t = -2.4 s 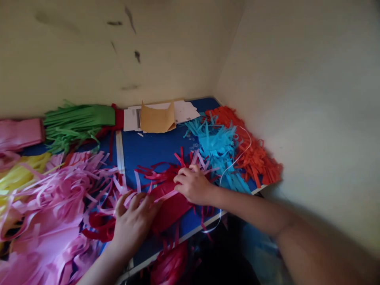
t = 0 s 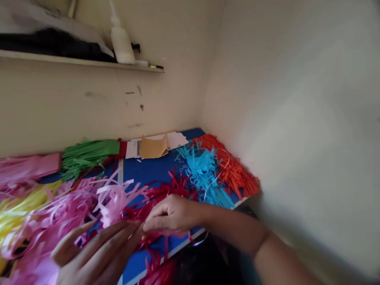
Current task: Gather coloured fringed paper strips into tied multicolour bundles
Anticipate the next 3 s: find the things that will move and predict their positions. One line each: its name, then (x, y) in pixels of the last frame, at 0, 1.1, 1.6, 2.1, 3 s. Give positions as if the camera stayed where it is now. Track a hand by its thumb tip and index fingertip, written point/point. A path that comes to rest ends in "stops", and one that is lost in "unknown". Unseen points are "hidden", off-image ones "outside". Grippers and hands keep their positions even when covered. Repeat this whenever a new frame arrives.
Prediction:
pink fringed paper strip: (129, 211) hidden (153, 260) (154, 274) (157, 278)
right hand: (138, 236)/(145, 244) (156, 209)/(154, 206) (182, 170)/(179, 171) (156, 246)/(153, 243) (165, 247)/(164, 248)

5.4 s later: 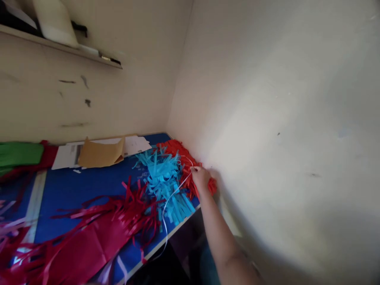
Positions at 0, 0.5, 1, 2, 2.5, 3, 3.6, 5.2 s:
thin white ribbon: (176, 191) (138, 237) (119, 239) (108, 251) hidden hidden hidden hidden
right hand: (193, 165)/(193, 167) (142, 210)/(140, 219) (122, 242)/(124, 250) outside unknown

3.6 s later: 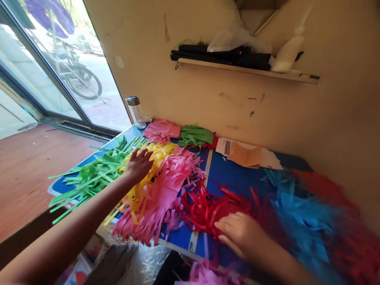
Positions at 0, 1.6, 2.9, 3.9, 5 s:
yellow fringed paper strip: (150, 165) (134, 157) (242, 215) (233, 219) (238, 218)
right hand: (223, 237)/(217, 231) (142, 197)/(146, 184) (254, 245)/(248, 222) (241, 214)/(242, 218) (252, 230)/(244, 221)

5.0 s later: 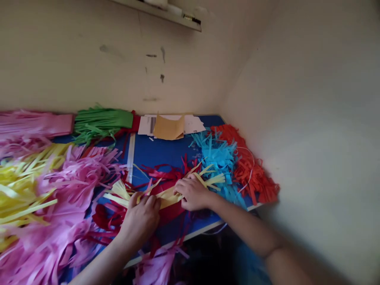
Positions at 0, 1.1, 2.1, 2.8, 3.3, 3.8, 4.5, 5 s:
yellow fringed paper strip: (168, 197) (166, 193) (164, 198) (164, 199) (160, 194) (161, 198) (162, 199) (160, 189)
left hand: (156, 208)/(159, 206) (152, 196)/(154, 197) (151, 206)/(151, 207) (149, 203)/(158, 202) (157, 197)/(158, 201) (148, 203)/(158, 203) (151, 200)/(154, 200) (153, 193)/(159, 196)
right hand: (182, 200)/(175, 196) (174, 186)/(175, 185) (176, 194)/(179, 193) (173, 190)/(173, 193) (167, 190)/(170, 193) (167, 194)/(169, 197) (171, 193)/(171, 193) (164, 199)/(166, 199)

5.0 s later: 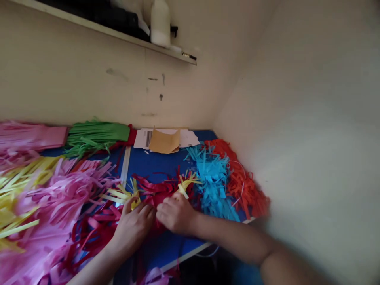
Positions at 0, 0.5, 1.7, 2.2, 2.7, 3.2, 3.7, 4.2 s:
yellow fringed paper strip: (156, 204) (132, 219) hidden (147, 271) (156, 280) (157, 282) (156, 278) (153, 273)
left hand: (148, 209)/(154, 213) (120, 249)/(137, 231) unknown
right hand: (159, 215)/(161, 216) (166, 237)/(161, 231) (191, 171)/(188, 172) (185, 181)/(184, 180) (171, 253)/(167, 250) (172, 257)/(170, 254) (171, 261)/(172, 249) (171, 262)/(170, 259)

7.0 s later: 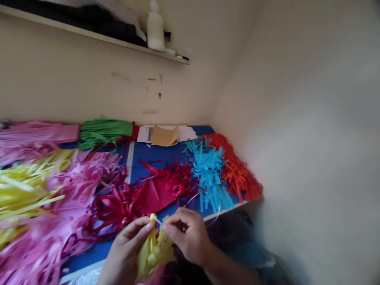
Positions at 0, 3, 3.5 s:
yellow fringed paper strip: (154, 247) (149, 228) (149, 228)

